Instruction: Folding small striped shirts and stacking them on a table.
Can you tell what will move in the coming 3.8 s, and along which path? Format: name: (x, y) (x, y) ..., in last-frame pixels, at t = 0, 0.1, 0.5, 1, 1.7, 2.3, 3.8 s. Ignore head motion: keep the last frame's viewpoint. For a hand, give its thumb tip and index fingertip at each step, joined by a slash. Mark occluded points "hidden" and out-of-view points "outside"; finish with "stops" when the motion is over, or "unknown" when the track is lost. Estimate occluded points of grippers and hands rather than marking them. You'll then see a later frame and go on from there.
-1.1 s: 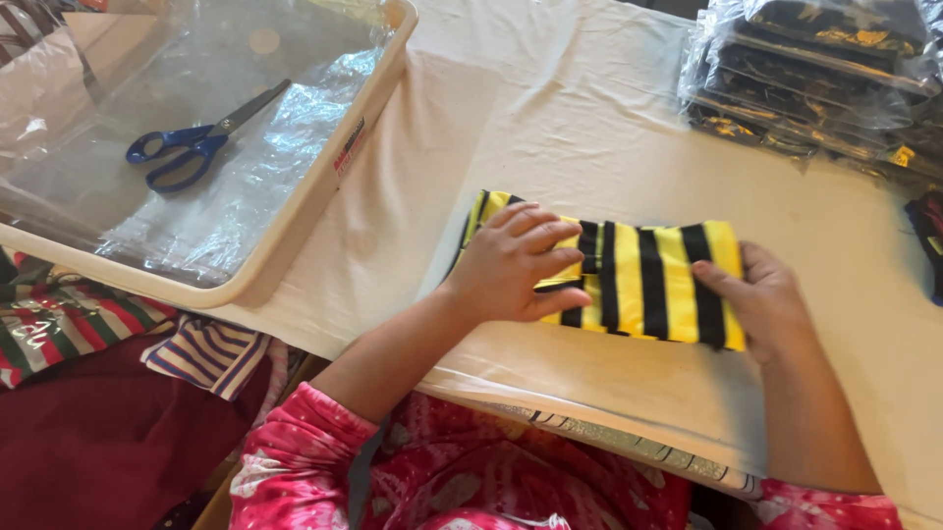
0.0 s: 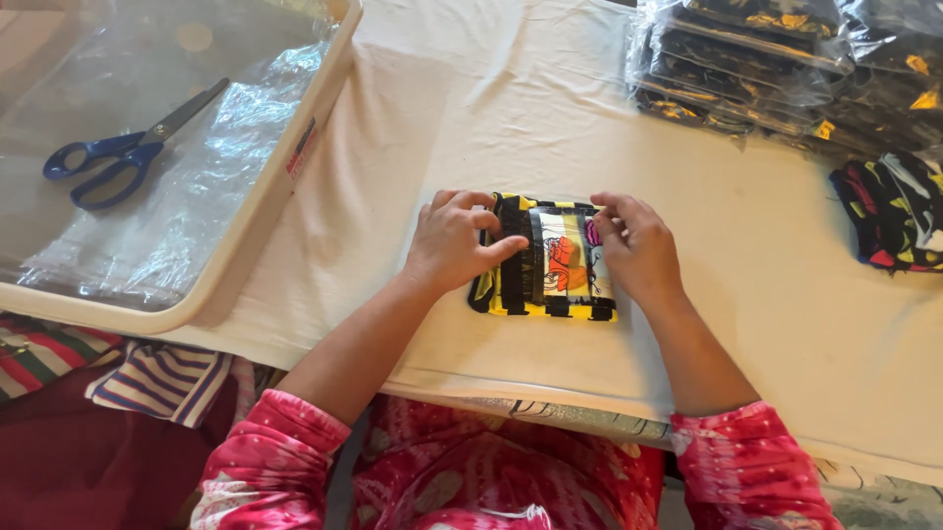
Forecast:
yellow and black striped shirt: (545, 258) (543, 257) (539, 261) (543, 255) (546, 255) (556, 258) (578, 244)
left hand: (513, 239)/(495, 237) (511, 242)/(490, 240) (514, 228)/(506, 198) (521, 252)/(517, 207) (499, 294)/(507, 281) (551, 300)/(544, 246) (551, 206)/(575, 213)
right hand: (599, 217)/(599, 197) (595, 225)/(603, 201) (555, 253)/(565, 206) (596, 242)/(616, 216) (597, 297)/(621, 275) (581, 259)/(598, 252) (612, 228)/(600, 218)

